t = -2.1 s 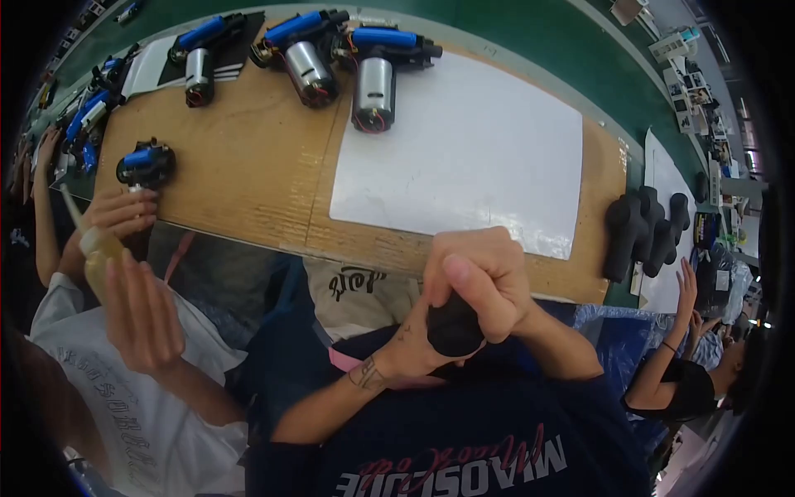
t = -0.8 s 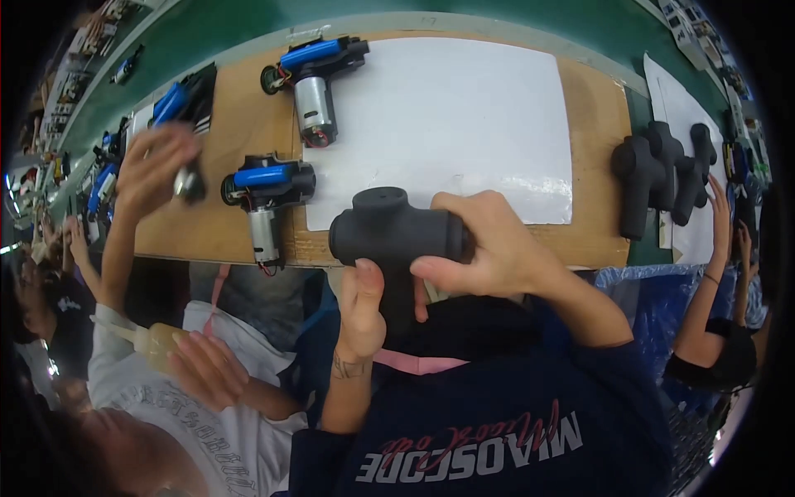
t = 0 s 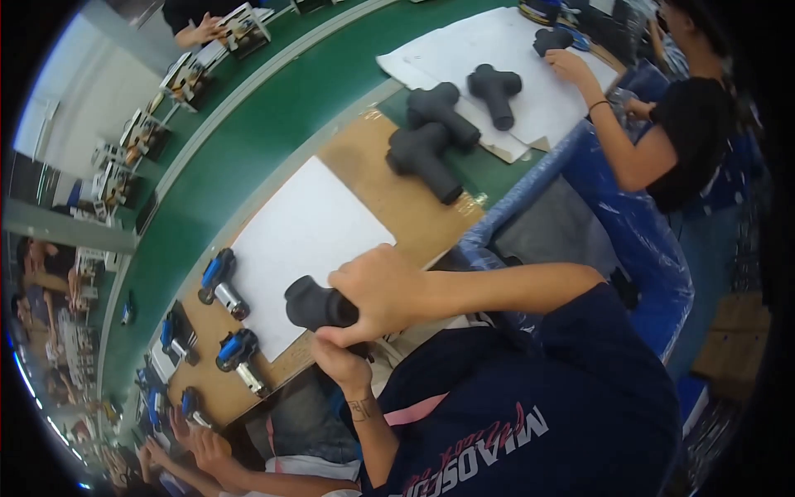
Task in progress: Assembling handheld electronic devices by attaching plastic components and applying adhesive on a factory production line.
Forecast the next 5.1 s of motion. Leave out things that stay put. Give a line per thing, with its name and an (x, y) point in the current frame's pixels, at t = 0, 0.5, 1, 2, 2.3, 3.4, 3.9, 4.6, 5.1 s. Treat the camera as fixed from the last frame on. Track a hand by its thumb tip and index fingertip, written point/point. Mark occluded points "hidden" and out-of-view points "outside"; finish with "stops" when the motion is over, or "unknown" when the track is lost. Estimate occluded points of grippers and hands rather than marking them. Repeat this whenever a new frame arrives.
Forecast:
black massage gun body: (320, 307) (508, 162) (516, 171) (514, 162) stops
massage gun assembly with blue battery: (240, 355) (240, 355) (251, 360) (335, 270) (347, 269) (341, 278) (344, 273) (364, 332) (382, 346)
black plastic housing half: hidden hidden hidden hidden (553, 250) (350, 268) (359, 268) (377, 334) (391, 346)
left hand: (313, 330)/(338, 319) (329, 349)/(329, 346) (272, 374)/(252, 383) (325, 298)/(313, 269) (331, 300)/(318, 270) (343, 300)/(326, 275) (346, 301)/(331, 276) (424, 335)/(413, 302) (434, 336)/(416, 303)
right hand: (328, 338)/(357, 296) (532, 144)/(529, 174) (542, 143)/(537, 139) (573, 289)/(571, 275) (566, 222)/(551, 200) (404, 309)/(329, 248) (395, 320)/(329, 270) (309, 317)/(318, 320) (346, 325)/(357, 321)

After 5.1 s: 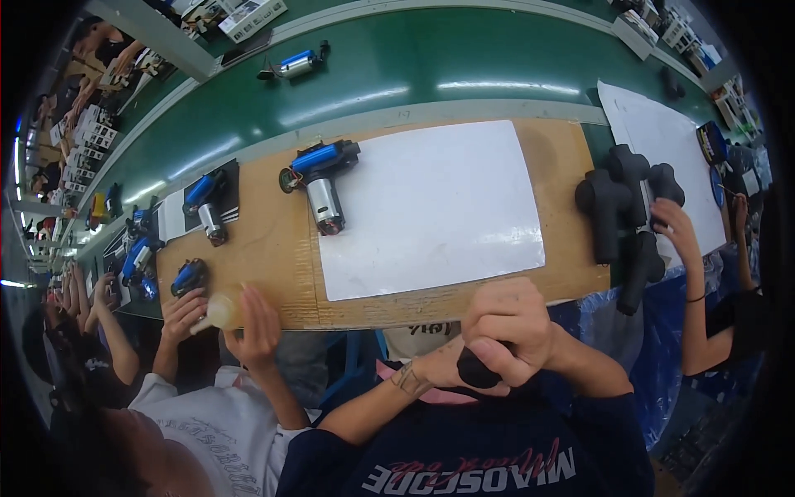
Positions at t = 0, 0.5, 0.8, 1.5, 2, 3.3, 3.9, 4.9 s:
massage gun assembly with blue battery: (481, 365) (484, 328) (487, 322) (550, 150) (530, 141) stops
black plastic housing half: (481, 365) (484, 328) (487, 322) (550, 150) (530, 141) stops
massage gun assembly with blue battery: (189, 278) (189, 278) (189, 278) (189, 278) (189, 278) (284, 243) (261, 252) (404, 249)
massage gun assembly with blue battery: (296, 63) (296, 63) (296, 63) (296, 63) (347, 43) (147, 162) stops
left hand: (508, 369)/(509, 329) (514, 346)/(509, 329) (513, 347)/(510, 336) (390, 293)/(386, 290) (383, 275)/(379, 274) (307, 282)/(267, 269) (275, 276)/(243, 256) (373, 294)/(349, 250)
right hand: (479, 337)/(481, 333) (485, 279)/(479, 296) (484, 277)/(485, 292) (528, 103)/(545, 110) (415, 58)/(387, 31) (540, 244)/(537, 239) (620, 345)/(610, 348) (659, 338)/(662, 338)

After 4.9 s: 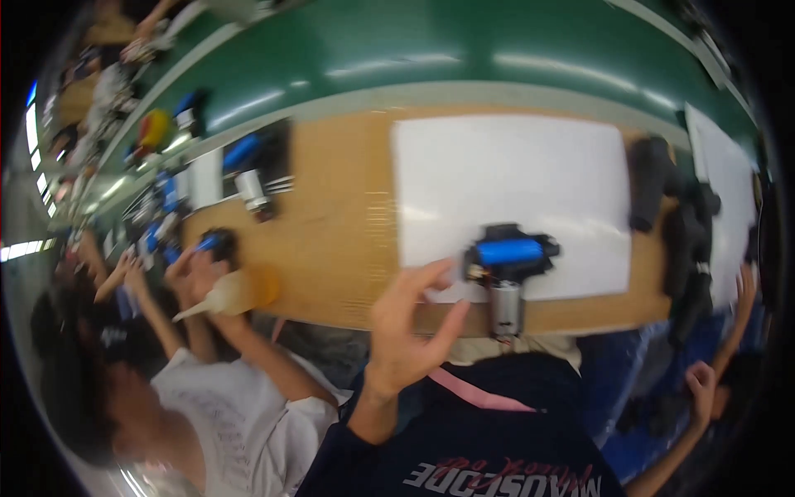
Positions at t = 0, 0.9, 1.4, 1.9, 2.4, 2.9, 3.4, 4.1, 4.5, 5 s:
massage gun assembly with blue battery: (508, 266) (502, 266) (504, 261) (512, 267) (514, 276) (526, 270) (510, 304) (537, 344) (532, 322) (543, 317)
black plastic housing half: (658, 414) (592, 261) (607, 262) (603, 269) (544, 279) (536, 268) (508, 304) (534, 343) (527, 322) (537, 316)
left hand: (463, 310)/(445, 258) (453, 279)/(463, 246) (459, 274)/(462, 237) (461, 278)/(472, 239) (477, 289)/(485, 249) (492, 285)/(493, 248) (504, 376)/(504, 345) (555, 372)/(562, 356) (560, 347)/(561, 358) (556, 338)/(574, 348)
right hand: (687, 377)/(688, 377) (640, 246)/(634, 238) (597, 328)/(619, 279) (589, 322)/(607, 231) (550, 355)/(534, 244) (544, 349)/(527, 260) (502, 321)/(489, 254) (545, 286)/(521, 320) (551, 261)/(521, 277) (541, 274)/(517, 278)

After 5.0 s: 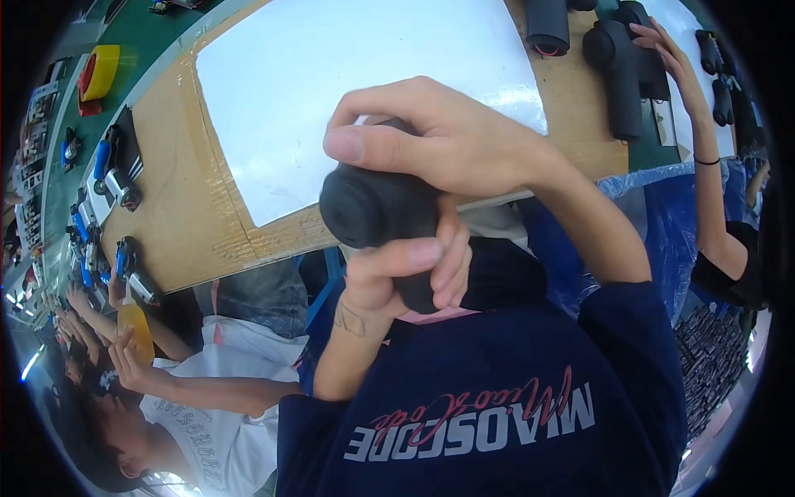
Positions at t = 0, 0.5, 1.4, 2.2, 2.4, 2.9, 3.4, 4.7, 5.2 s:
massage gun assembly with blue battery: (383, 205) (395, 200) (608, 139) (617, 59) stops
black plastic housing half: (383, 205) (395, 200) (608, 139) (617, 59) stops
massage gun assembly with blue battery: (52, 120) (52, 120) (52, 120) outside outside (350, 16) (346, 137) (361, 150) (360, 145)
black plastic housing half: hidden hidden hidden hidden hidden (578, 278) (661, 253) (370, 142) (364, 138)
left hand: (413, 232)/(459, 238) (361, 199)/(449, 207) (438, 239)/(440, 206) outside outside (376, 109)/(358, 80) (320, 259)/(277, 200) (331, 171)/(315, 127) (343, 173)/(308, 114)
right hand: (335, 149)/(342, 162) (344, 211)/(341, 164) (653, 148)/(642, 109) (672, 219)/(671, 216) (616, 244)/(620, 244) (561, 286)/(586, 266) (693, 239)/(698, 230) (437, 230)/(326, 127) (413, 224)/(318, 114)

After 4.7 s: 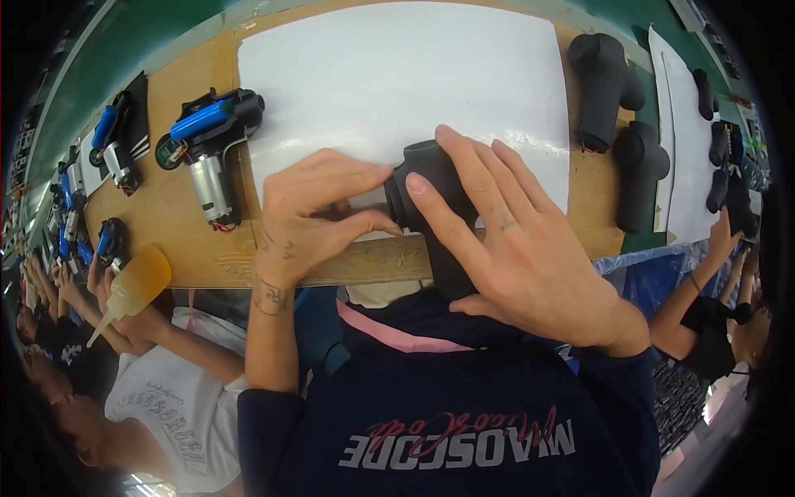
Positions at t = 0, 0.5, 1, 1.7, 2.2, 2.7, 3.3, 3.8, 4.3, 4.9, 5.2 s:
massage gun assembly with blue battery: (429, 205) (430, 201) (386, 322) (454, 285) (463, 285) (530, 244) (504, 269) (660, 255) (621, 278) (673, 186) (682, 178)
black plastic housing half: (441, 201) (440, 202) (386, 323) (456, 291) (463, 285) (535, 248) (502, 268) (663, 256) (625, 279) (674, 187) (682, 178)
massage gun assembly with blue battery: (211, 142) (211, 142) (211, 142) (211, 142) (211, 142) (211, 142) (211, 142) (211, 142) (256, 128) (420, 150) (442, 162)
left hand: (386, 213)/(388, 169) (399, 219)/(381, 151) (447, 332)/(438, 282) (435, 295)/(459, 279) (384, 240)/(468, 226) (506, 286)/(510, 271) (473, 311)/(488, 291) (240, 206)/(190, 197) (247, 179)/(215, 145) (397, 222)/(389, 165) (415, 245)/(412, 190)
right hand: (471, 287)/(418, 182) (455, 280)/(414, 166) (381, 339)/(335, 271) (499, 297)/(475, 229) (424, 272)/(449, 244) (529, 259)/(552, 192) (480, 264)/(520, 225) (685, 243)/(673, 220) (639, 269)/(621, 258) (687, 179)/(670, 181) (700, 192)/(702, 200)

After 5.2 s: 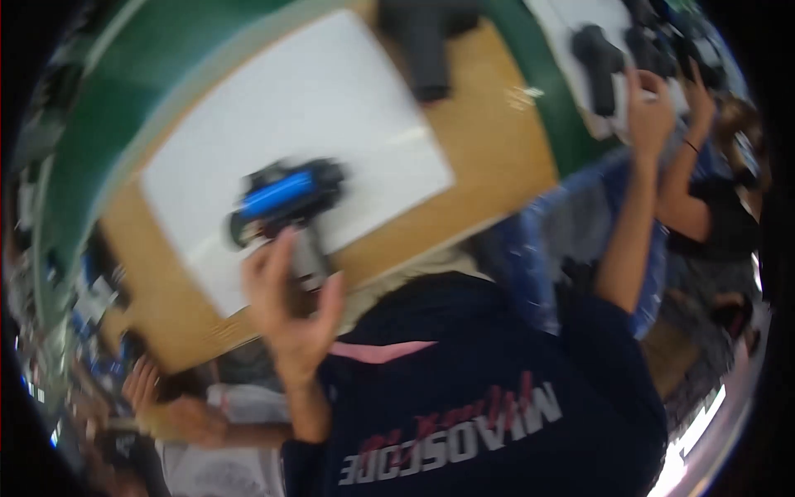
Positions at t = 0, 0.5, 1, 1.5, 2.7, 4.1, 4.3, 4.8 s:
massage gun assembly with blue battery: (286, 209) (279, 216) (287, 223) (289, 228) (291, 233) (310, 240) (321, 287) (356, 372)
black plastic housing half: hidden hidden (558, 216) (492, 251) (411, 210) (337, 217) (343, 268) (376, 354)
left hand: (327, 275)/(291, 236) (224, 261)/(209, 231) (263, 256)/(235, 228) (276, 255)/(243, 226) (277, 261)/(254, 227) (326, 284)/(305, 237) (368, 356)/(356, 311) (427, 353)/(411, 288)
right hand: (629, 66)/(638, 73) (515, 234)/(521, 220) (545, 224)/(546, 211) (523, 283)/(520, 247) (431, 278)/(398, 190) (373, 267)/(297, 200) (363, 297)/(300, 239) (337, 368)/(336, 344)

